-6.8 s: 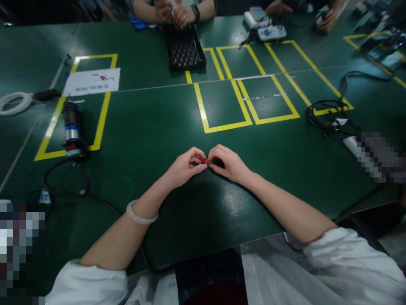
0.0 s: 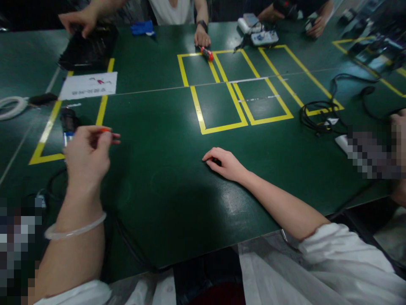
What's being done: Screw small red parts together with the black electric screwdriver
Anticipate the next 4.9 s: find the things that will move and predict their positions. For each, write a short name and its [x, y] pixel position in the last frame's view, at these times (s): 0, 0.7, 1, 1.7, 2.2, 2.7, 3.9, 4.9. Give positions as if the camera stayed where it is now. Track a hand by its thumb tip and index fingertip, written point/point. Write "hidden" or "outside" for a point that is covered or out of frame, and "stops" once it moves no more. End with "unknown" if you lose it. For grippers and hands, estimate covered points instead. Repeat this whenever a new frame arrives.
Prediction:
small red part: [105, 131] [204, 163] stops
left hand: [113, 135]/[110, 127] [200, 157]/[202, 162] [205, 163]/[204, 163] [204, 166]/[201, 161] [204, 167]/[200, 159] [205, 167]/[203, 161] [181, 150]/[180, 142] unknown

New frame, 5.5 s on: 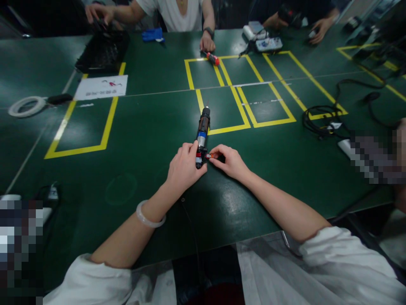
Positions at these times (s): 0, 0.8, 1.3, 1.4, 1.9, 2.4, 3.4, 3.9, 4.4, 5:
black electric screwdriver: [202, 137] [204, 137] [195, 134] [183, 134] [109, 130] [105, 130] [94, 129] stops
small red part: [209, 156] [207, 157] [192, 157] [183, 156] [116, 147] [145, 151] [206, 161] stops
left hand: [204, 164]/[198, 142] [207, 162]/[199, 142] [195, 159]/[187, 138] [186, 157]/[177, 138] [125, 146]/[107, 138] unknown

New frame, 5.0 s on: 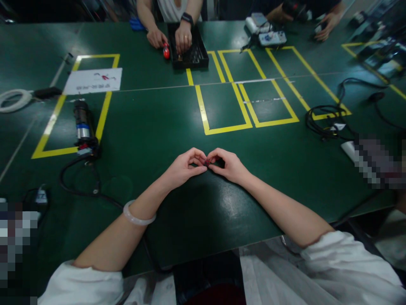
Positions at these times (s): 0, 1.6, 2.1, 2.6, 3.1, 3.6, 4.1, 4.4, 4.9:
black electric screwdriver: [82, 130] [82, 130] [103, 130] [117, 131] [194, 137] [206, 140] [204, 137] [183, 137] [95, 130]
small red part: [207, 162] [208, 160] [207, 161] [208, 159] [210, 156] [211, 158] [209, 158] [183, 159] [104, 146]
left hand: [208, 170]/[205, 160] [171, 138]/[174, 135] unknown
right hand: [210, 166]/[208, 163] [211, 164]/[209, 160] [210, 165]/[209, 160] [210, 163]/[210, 159] [213, 160]/[213, 156] [214, 163]/[210, 157] [217, 160]/[213, 155] [215, 161]/[211, 161] [213, 162]/[210, 164]

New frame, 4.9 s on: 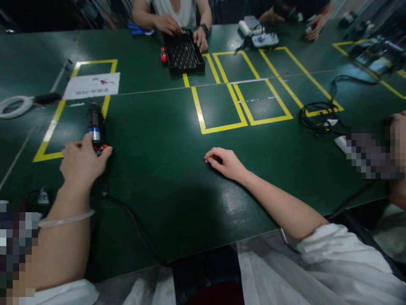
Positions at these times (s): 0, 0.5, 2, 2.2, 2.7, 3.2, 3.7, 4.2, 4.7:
black electric screwdriver: [95, 131] [88, 130] stops
small red part: [103, 147] [100, 144] [204, 158] [205, 159] [203, 160] [202, 159] [201, 159] [204, 157] [205, 156]
left hand: [113, 146]/[94, 137] [110, 144]/[93, 141] [203, 158]/[204, 159] [204, 162]/[203, 159] [206, 166]/[202, 160] [204, 165]/[200, 158] [202, 164]/[199, 158] [195, 156]/[196, 154] [194, 163]/[197, 152]

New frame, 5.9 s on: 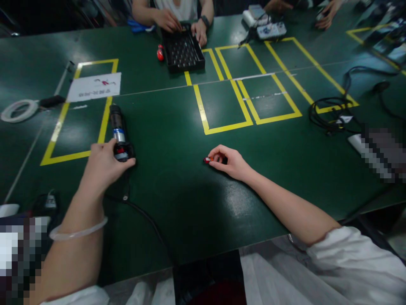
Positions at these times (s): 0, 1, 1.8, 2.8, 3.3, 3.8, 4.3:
black electric screwdriver: hidden [203, 139] [169, 132] [116, 132] [79, 131] stops
small red part: [208, 159] [206, 160] [168, 154] [191, 162] [204, 166] [208, 164] [207, 163]
right hand: [210, 164]/[210, 159] [211, 164]/[206, 163] [213, 164]/[207, 163] [212, 164]/[207, 165] [206, 174]/[204, 164] [208, 170]/[209, 163] [208, 166]/[208, 161]

